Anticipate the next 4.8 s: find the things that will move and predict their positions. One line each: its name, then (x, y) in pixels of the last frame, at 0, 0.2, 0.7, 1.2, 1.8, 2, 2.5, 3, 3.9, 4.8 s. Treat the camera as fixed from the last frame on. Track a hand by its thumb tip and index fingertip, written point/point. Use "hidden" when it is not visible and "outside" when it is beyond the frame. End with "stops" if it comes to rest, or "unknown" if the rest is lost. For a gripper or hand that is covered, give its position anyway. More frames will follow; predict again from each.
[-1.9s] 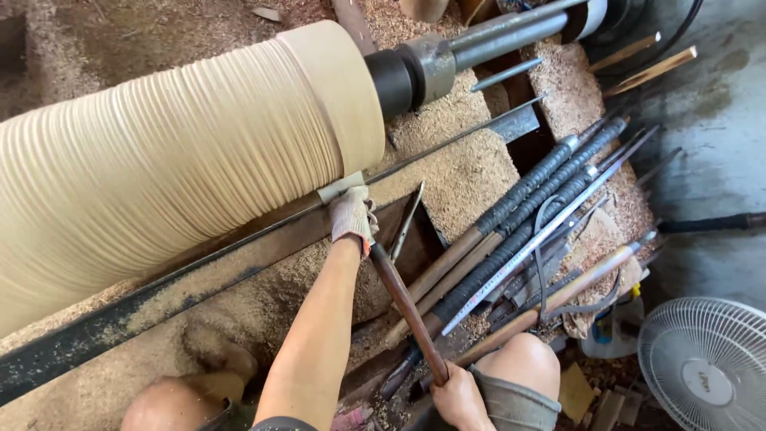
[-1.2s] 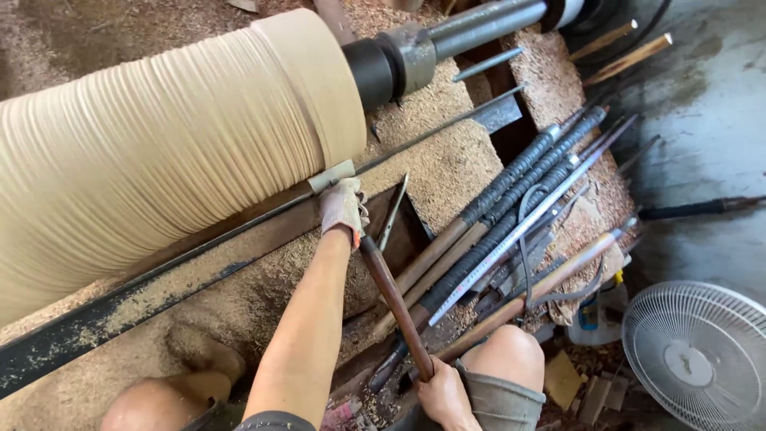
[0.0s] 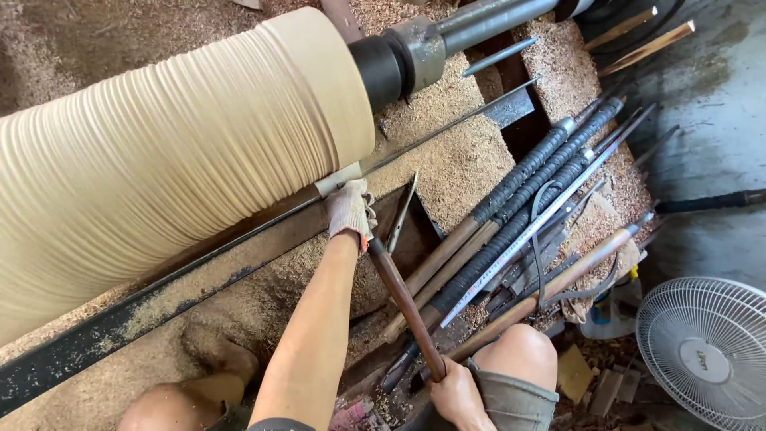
right hand: (433, 378)/(434, 368) (438, 370)/(439, 360) (429, 382)/(429, 367) (429, 380)/(432, 371) (420, 393)/(422, 379) (416, 393)/(418, 378) (431, 376)/(429, 356) (427, 385)/(428, 359) (435, 372)/(435, 362) (428, 379)/(429, 367)

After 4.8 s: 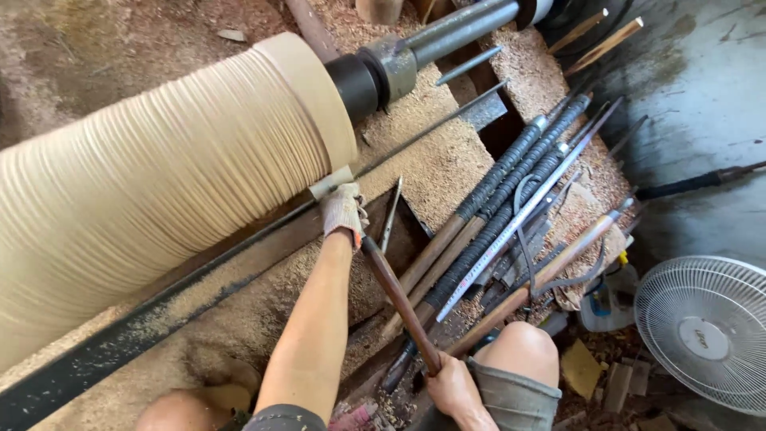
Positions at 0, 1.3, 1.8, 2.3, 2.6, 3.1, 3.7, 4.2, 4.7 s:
long wood-handled turning chisel with chip guard: (387, 277) (376, 291) (292, 383) (376, 294) (403, 264) (402, 281) (388, 274) (395, 269) (389, 268)
left hand: (354, 185)/(358, 200) (326, 195)/(330, 207) (253, 286)/(262, 263) (328, 202)/(336, 199) (370, 161)/(374, 181) (355, 181)/(358, 206) (360, 177)/(363, 189) stops

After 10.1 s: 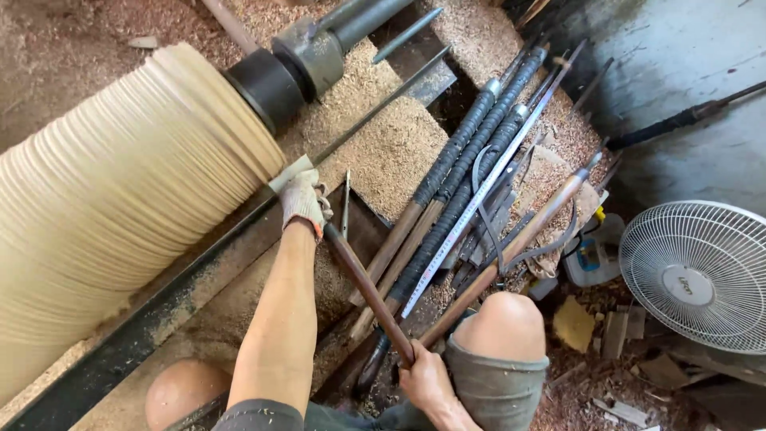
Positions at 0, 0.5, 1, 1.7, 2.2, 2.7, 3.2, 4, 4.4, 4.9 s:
left hand: (314, 174)/(316, 186) (308, 182)/(311, 189) (309, 178)/(314, 186) (306, 183)/(311, 191) (307, 183)/(314, 194) (306, 176)/(310, 186) (302, 182)/(305, 191) (301, 185)/(305, 193) (308, 208)/(308, 201) (296, 186)/(301, 197)
right hand: (407, 370)/(408, 358) (416, 366)/(418, 351) (411, 368)/(412, 353) (417, 368)/(418, 352) stops

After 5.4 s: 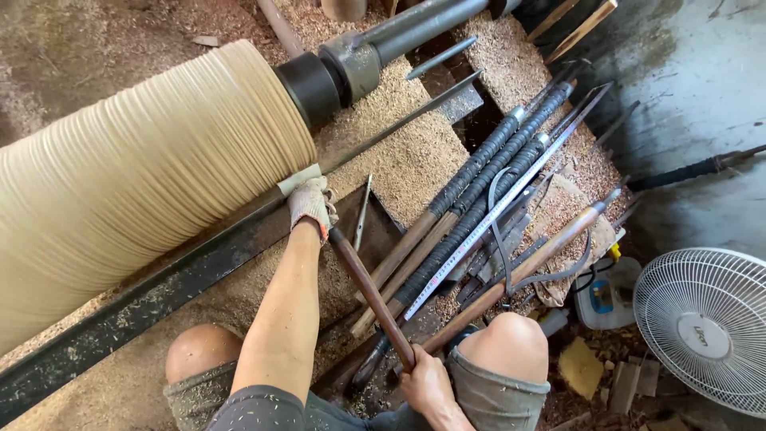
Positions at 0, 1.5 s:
long wood-handled turning chisel with chip guard: (360, 272) (407, 265)
left hand: (322, 178)/(324, 188) (402, 184)/(400, 182)

